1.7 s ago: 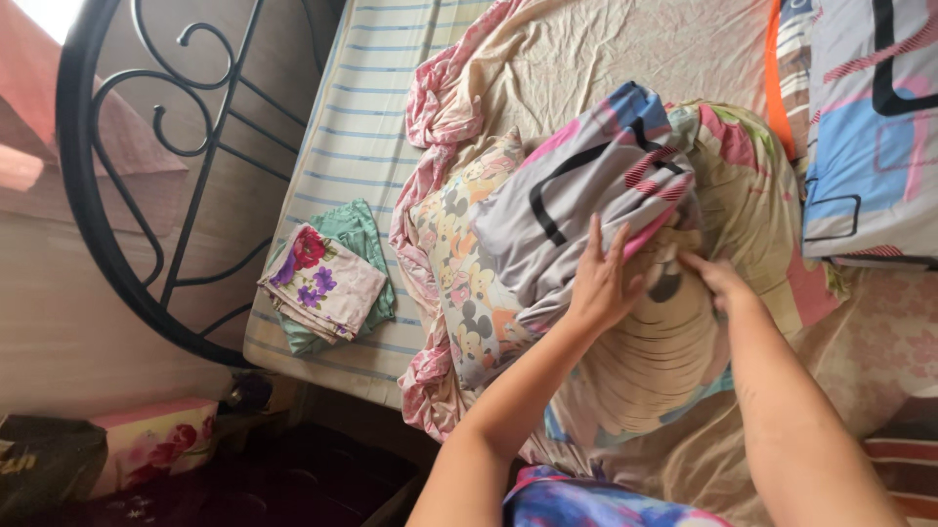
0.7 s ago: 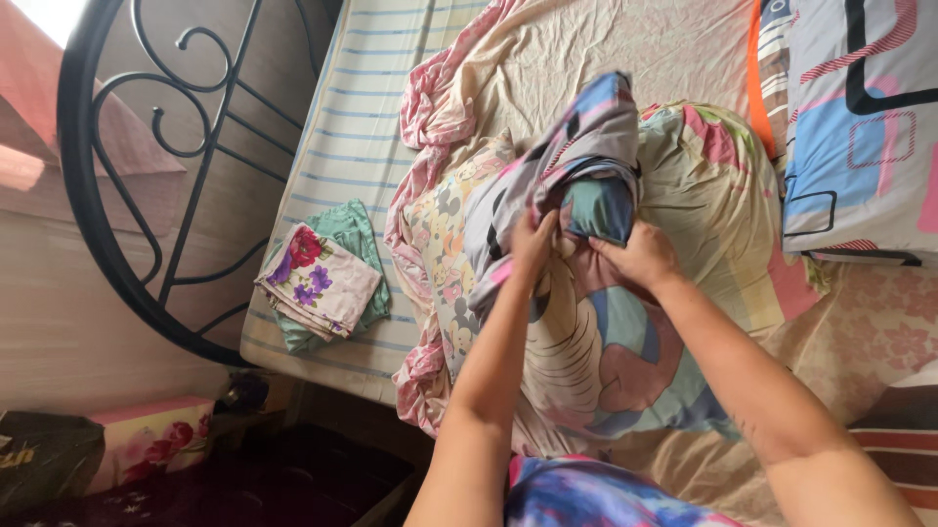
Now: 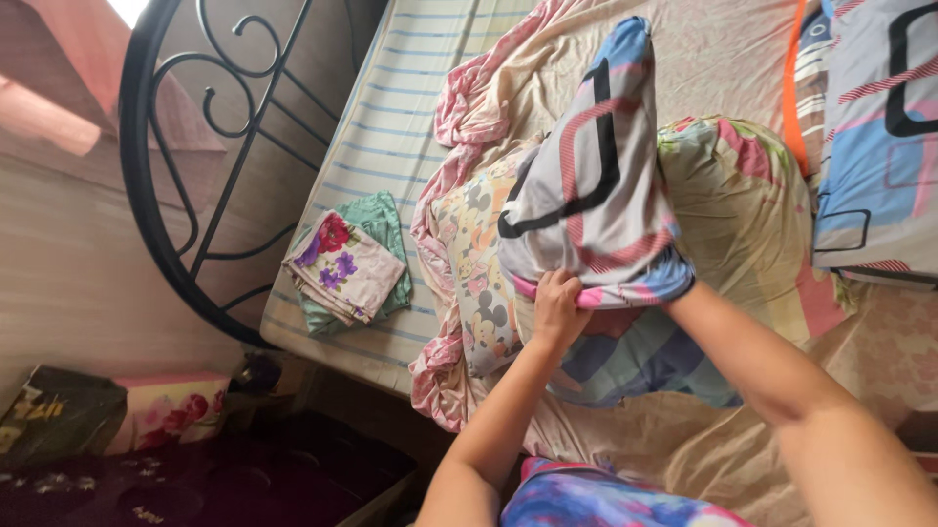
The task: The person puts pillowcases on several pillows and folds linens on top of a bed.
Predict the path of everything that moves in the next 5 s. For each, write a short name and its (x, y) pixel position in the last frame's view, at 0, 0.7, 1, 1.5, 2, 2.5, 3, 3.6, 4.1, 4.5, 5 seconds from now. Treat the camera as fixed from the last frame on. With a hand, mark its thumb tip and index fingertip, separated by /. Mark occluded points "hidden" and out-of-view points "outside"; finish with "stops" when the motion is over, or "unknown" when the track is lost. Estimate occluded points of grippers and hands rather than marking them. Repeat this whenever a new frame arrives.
grey geometric-print pillowcase: (594, 190) (638, 189) (627, 140) (637, 172) (629, 169) (660, 183) (662, 131) (655, 148) (639, 130) (630, 139) (655, 187)
blue and beige cartoon pillow: (638, 344) (636, 339) (651, 298) (654, 319) (647, 315) (675, 338) (685, 254) (735, 209) (662, 247) (639, 267) (682, 288)
left hand: (592, 296)/(582, 288) (626, 286)/(624, 271) (657, 204)/(652, 179) (686, 296)/(653, 306) (595, 264)/(591, 252) (693, 288)/(680, 286) (546, 201)/(544, 187) (613, 290)/(611, 274) (640, 229)/(610, 186) (600, 228)/(586, 214) (708, 284)/(699, 278)
right hand: (589, 243)/(601, 215) (672, 329)/(675, 320) (665, 262)/(680, 244) (663, 271)/(674, 265) (714, 288)/(686, 266) (624, 361)/(628, 350) (702, 286)/(688, 275) (738, 226)/(738, 222) (648, 292)/(684, 251) (621, 302)/(685, 245) (650, 222)/(643, 214)

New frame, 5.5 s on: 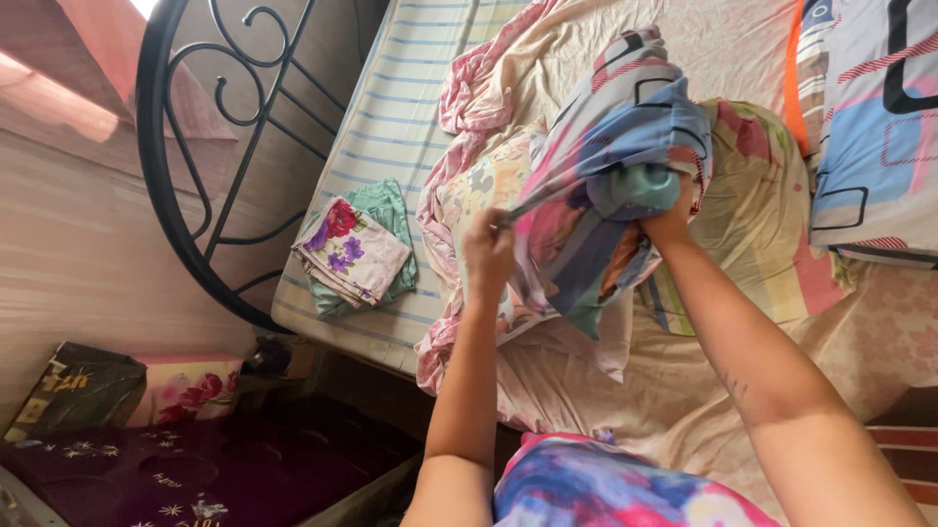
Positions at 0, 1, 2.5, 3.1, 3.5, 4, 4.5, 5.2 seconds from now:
grey geometric-print pillowcase: (608, 139) (631, 166) (659, 194) (668, 194) (653, 189) (654, 182) (650, 177) (671, 188)
blue and beige cartoon pillow: (608, 227) (644, 271) hidden hidden hidden hidden hidden (720, 327)
left hand: (505, 222)/(509, 212) (607, 239)/(603, 207) (664, 342)/(656, 324) (598, 282)/(578, 283) (703, 333)/(693, 287) (729, 323)/(692, 281) (765, 332)/(770, 268) (764, 312)/(763, 273)
right hand: (640, 167)/(641, 154) (614, 322)/(626, 313) (688, 325)/(684, 314) (812, 280)/(809, 278) (723, 282)/(730, 275) (790, 249)/(792, 231) (776, 249)/(767, 240) (889, 252)/(898, 254)

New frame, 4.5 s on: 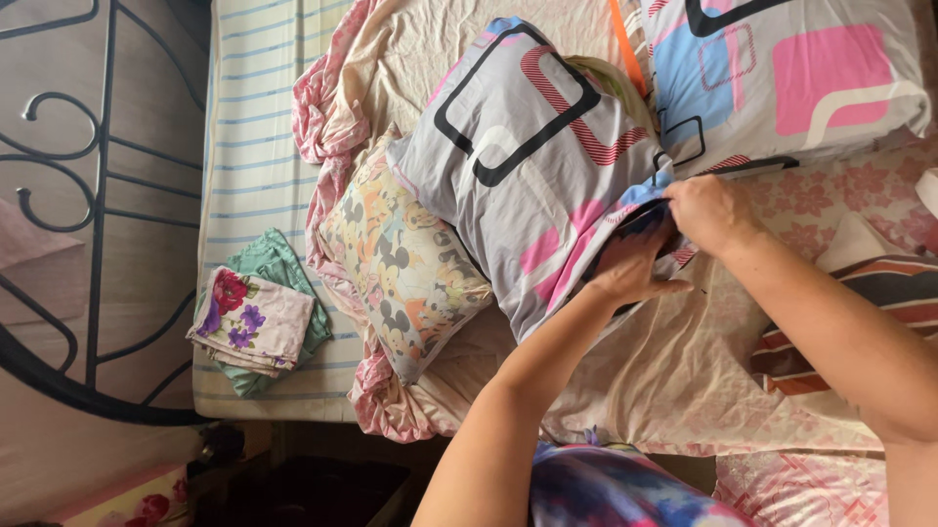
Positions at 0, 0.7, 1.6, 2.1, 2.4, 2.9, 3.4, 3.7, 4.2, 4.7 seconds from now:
grey geometric-print pillowcase: (531, 168) (556, 171) (541, 177) (545, 173) (545, 173) (546, 179) (563, 188) (556, 181) (534, 188) (765, 70)
blue and beige cartoon pillow: hidden (648, 288) (618, 305) hidden hidden hidden hidden hidden hidden hidden
left hand: (687, 288)/(674, 220) (682, 263)/(670, 222) (620, 270)/(624, 245) (617, 259)/(615, 243) (632, 242)/(631, 232) (685, 361)/(680, 333) (646, 336)/(643, 329) (621, 320)/(609, 299) (498, 225)/(489, 228) (658, 33)/(619, 0)
right hand: (673, 202)/(662, 194) (772, 171)/(780, 171) (649, 272)/(680, 248) (682, 256)/(679, 245) (651, 253)/(652, 240) (620, 231)/(614, 224) (723, 272)/(713, 272) (742, 236)/(749, 238) (599, 217)/(601, 210) (898, 59)/(913, 43)

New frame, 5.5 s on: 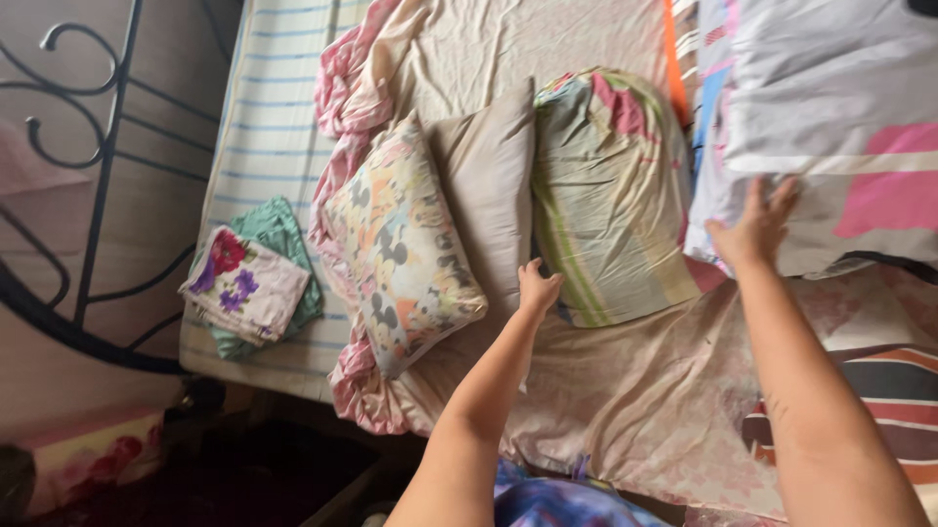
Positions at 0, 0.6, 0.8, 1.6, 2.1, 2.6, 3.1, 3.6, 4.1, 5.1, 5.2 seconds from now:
grey geometric-print pillowcase: (835, 124) (764, 148) (764, 148) hidden hidden hidden hidden hidden hidden hidden hidden
green and pink patterned pillow: (616, 202) (638, 185) (629, 159) (542, 200) (570, 225) stops
purple and red floral pillowcase: (246, 284) (246, 284) (246, 284) (246, 284) (246, 284) (251, 266) (157, 270) (139, 291) (222, 257) (271, 335) (232, 343)
purple and red floral pillowcase: hidden hidden hidden hidden hidden hidden (141, 321) (58, 355) (102, 348) stops
Mickey Mouse print pillow: (399, 246) (404, 230) (389, 224) (91, 320) stops
plain beige pillow: (488, 190) (497, 184) (481, 179) (456, 144) stops
left hand: (562, 275)/(537, 257) (532, 298)/(498, 256) (506, 287)/(481, 252) (440, 264)/(446, 256) (349, 302)/(348, 299) (324, 292)/(311, 300) (288, 262)/(283, 262) (248, 275)/(242, 258) (218, 276)/(224, 291) (309, 251)/(325, 252) (302, 261)/(319, 261)
right hand: (704, 224)/(755, 177) (648, 257)/(657, 268) (601, 197)/(631, 186) (483, 324)/(470, 315) (384, 312)/(384, 299) (384, 306)/(386, 296) (298, 252)/(279, 232) (218, 221)/(210, 215) (322, 127)/(315, 128) (372, 278)/(367, 256) (402, 251)/(398, 242)

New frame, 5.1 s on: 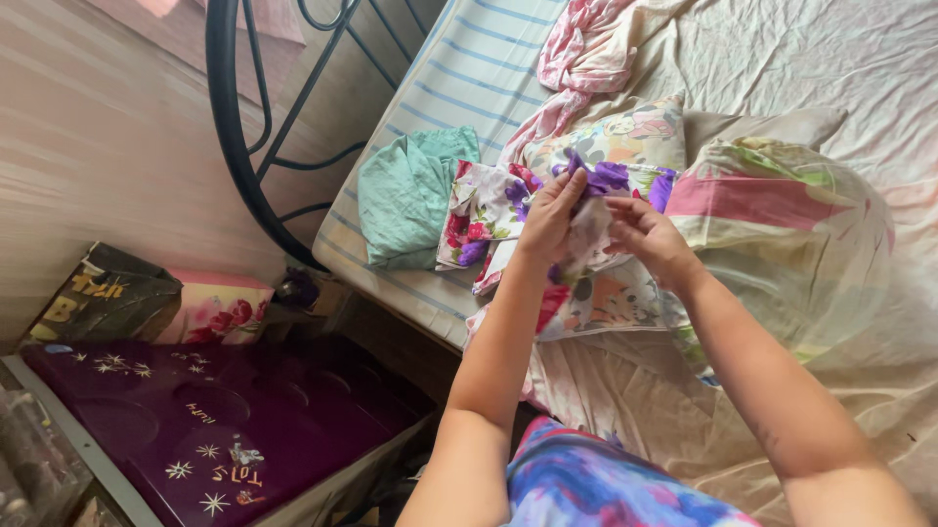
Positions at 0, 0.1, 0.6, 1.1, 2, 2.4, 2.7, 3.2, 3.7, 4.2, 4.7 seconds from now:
purple and red floral pillowcase: (575, 242) (579, 234) (476, 248) (531, 214) (567, 251) (563, 258) (562, 263) (562, 268) (559, 270) (570, 268) (578, 263)
left hand: (580, 175)/(596, 182) (584, 182)/(601, 188) (383, 184)/(414, 169) (594, 238)/(578, 207) (608, 216)/(600, 195) (596, 217)/(596, 216) (595, 210)/(596, 207) (609, 229)/(604, 214) (607, 220)/(598, 220) (603, 206)/(594, 212) (605, 201)/(608, 203)
right hand: (614, 227)/(606, 203) (637, 212)/(622, 202) (549, 264)/(553, 266) (589, 213)/(575, 203) (616, 206)/(613, 190) (610, 207)/(614, 184) (608, 209)/(606, 190) (614, 212)/(608, 206) (609, 197)/(613, 202) (615, 175)/(616, 181) (628, 206)/(624, 199)

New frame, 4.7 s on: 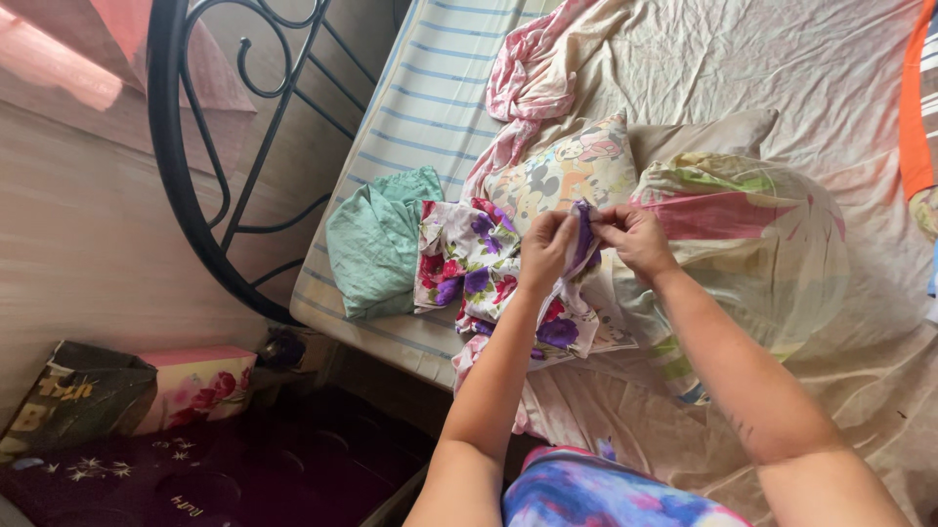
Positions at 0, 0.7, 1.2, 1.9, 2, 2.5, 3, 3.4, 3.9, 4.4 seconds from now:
green and pink patterned pillow: (733, 261) (742, 262) (836, 247) (687, 268) (689, 273) (678, 275) (667, 313) (682, 293) (653, 309) (679, 298)
purple and red floral pillowcase: (550, 293) (524, 271) (494, 267) (513, 287) (517, 284) (508, 279) (507, 237) (496, 254) (484, 245) (543, 214)
left hand: (570, 221)/(574, 222) (467, 164)/(480, 173) (569, 187)/(574, 191) (559, 231)/(548, 230) (580, 233)/(560, 225) (560, 238)/(548, 241) (490, 192)/(485, 173) (487, 205)/(490, 213) (596, 224)/(594, 211) (540, 248)/(530, 235)
right hand: (594, 222)/(589, 216) (629, 255)/(705, 181) (868, 213)/(881, 190) (713, 320)/(723, 319) (727, 234)/(736, 231) (696, 181)/(721, 189) (675, 247)/(682, 221) (726, 254)/(703, 199) (638, 289)/(595, 245) (661, 245)/(641, 169)

